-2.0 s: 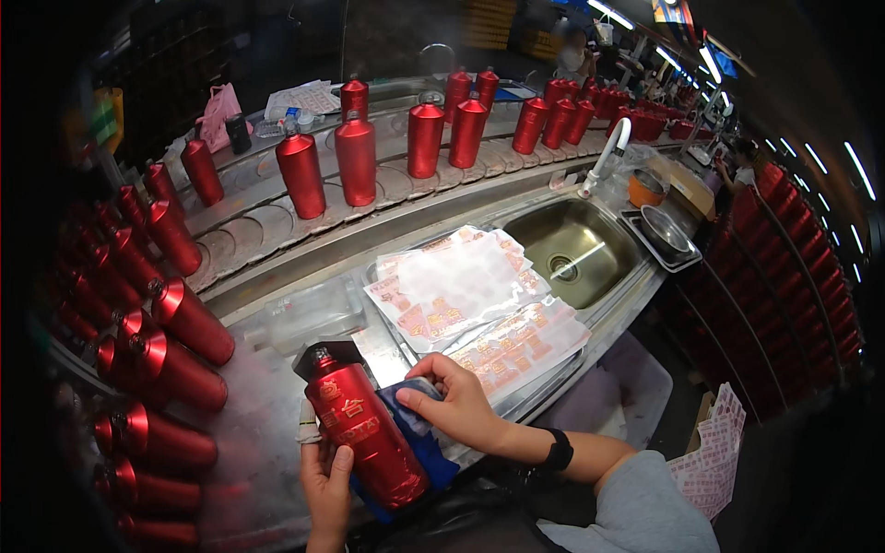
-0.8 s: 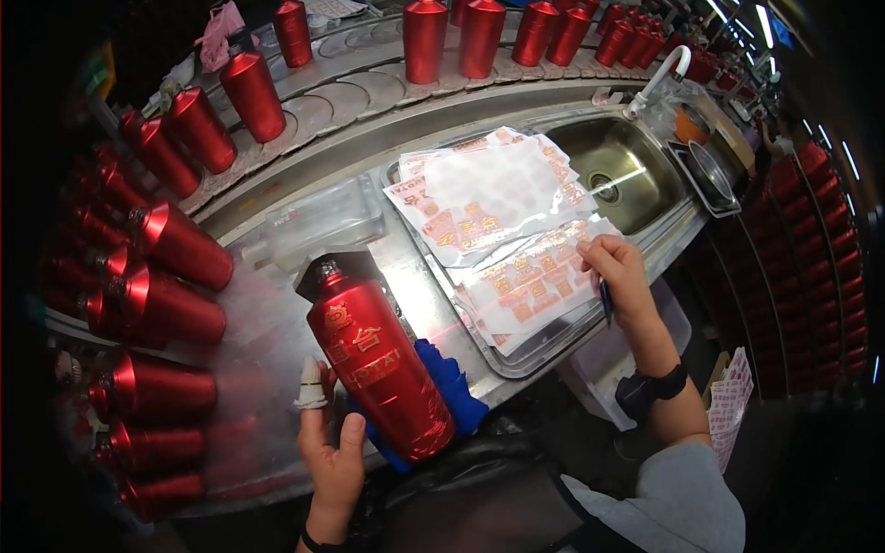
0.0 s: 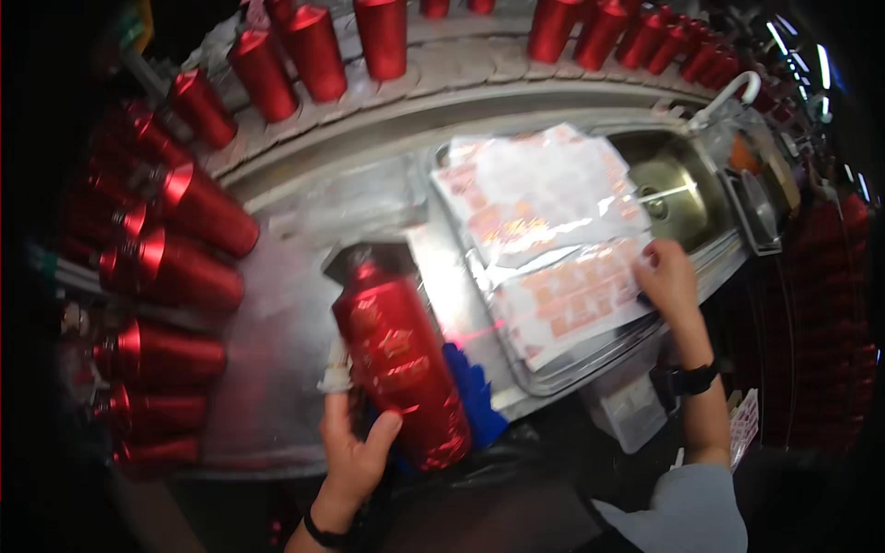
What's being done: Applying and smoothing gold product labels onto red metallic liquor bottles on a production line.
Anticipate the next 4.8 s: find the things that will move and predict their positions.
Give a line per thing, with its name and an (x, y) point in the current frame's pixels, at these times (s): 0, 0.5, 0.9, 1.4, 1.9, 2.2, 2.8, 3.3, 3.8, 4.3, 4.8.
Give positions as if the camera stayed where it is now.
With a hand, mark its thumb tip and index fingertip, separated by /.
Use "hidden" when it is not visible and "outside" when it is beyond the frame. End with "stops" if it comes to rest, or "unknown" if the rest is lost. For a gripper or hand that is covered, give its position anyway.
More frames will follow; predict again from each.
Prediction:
small blue squeegee: (641, 300) (642, 287) (652, 270) (662, 268) (672, 251) (692, 253) hidden hidden hidden (476, 415) (473, 416)
small square gold label: hidden hidden hidden (639, 240) hidden hidden hidden (414, 407) stops
left hand: (397, 411)/(345, 345) (384, 411)/(337, 345) (383, 413)/(339, 348) (381, 412)/(343, 351) (386, 416)/(343, 355) (396, 407)/(338, 332) (381, 424)/(336, 344) (410, 429)/(340, 352) (399, 434)/(340, 353) (402, 436)/(341, 354) unknown
right hand: (640, 265)/(651, 256) (635, 257)/(650, 225) (655, 235)/(656, 234) (647, 233)/(650, 233) (655, 234)/(662, 230) (677, 213)/(682, 214) (423, 434)/(416, 420) (434, 423)/(454, 395) (427, 438)/(456, 398) (425, 435)/(458, 397) (421, 431)/(454, 394)

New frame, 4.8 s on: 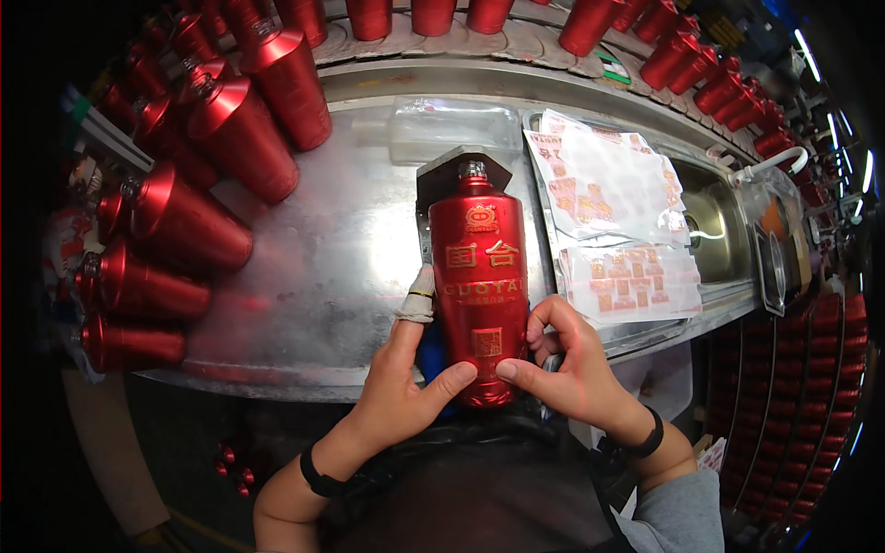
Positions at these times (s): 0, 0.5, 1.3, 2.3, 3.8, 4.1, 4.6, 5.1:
small blue squeegee: (552, 364) hidden hidden (575, 355) (448, 396) (521, 377) (561, 361) (554, 365)
right hand: (500, 370)/(535, 341) (504, 367)/(534, 342) (512, 362)/(530, 341) (556, 309)/(564, 312) (470, 416)/(451, 404) (516, 387)/(524, 367) (552, 360)/(573, 337) (544, 364)/(564, 345)

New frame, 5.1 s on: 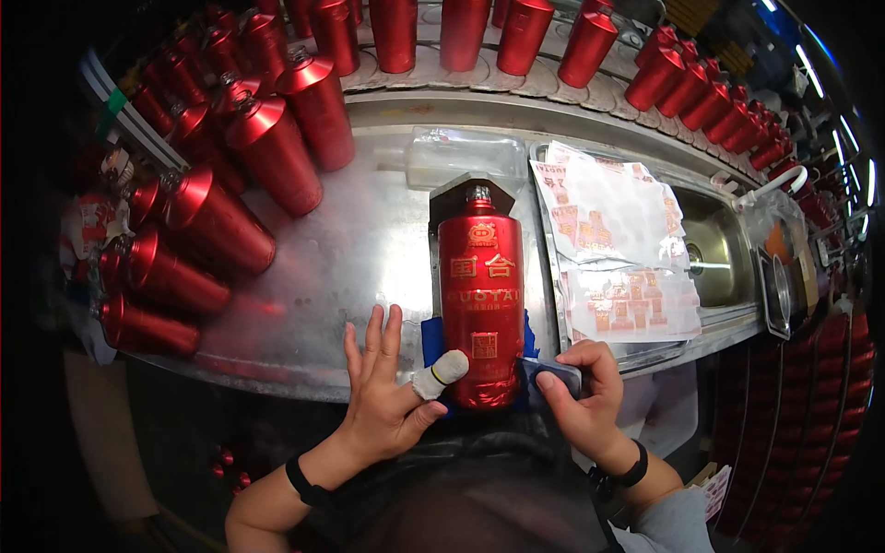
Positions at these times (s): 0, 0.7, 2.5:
red metallic bottle with gold lettering: (481, 299) (481, 299) (480, 353)
small blue squeegee: (552, 377) (557, 371) (546, 427)
small square gold label: (484, 346) (484, 346) (488, 392)
left hand: (452, 407)/(451, 362) (463, 418)/(464, 372) (471, 213)/(482, 237)
right hand: (542, 376)/(562, 358) (548, 369)/(566, 353) (508, 424)/(532, 364)

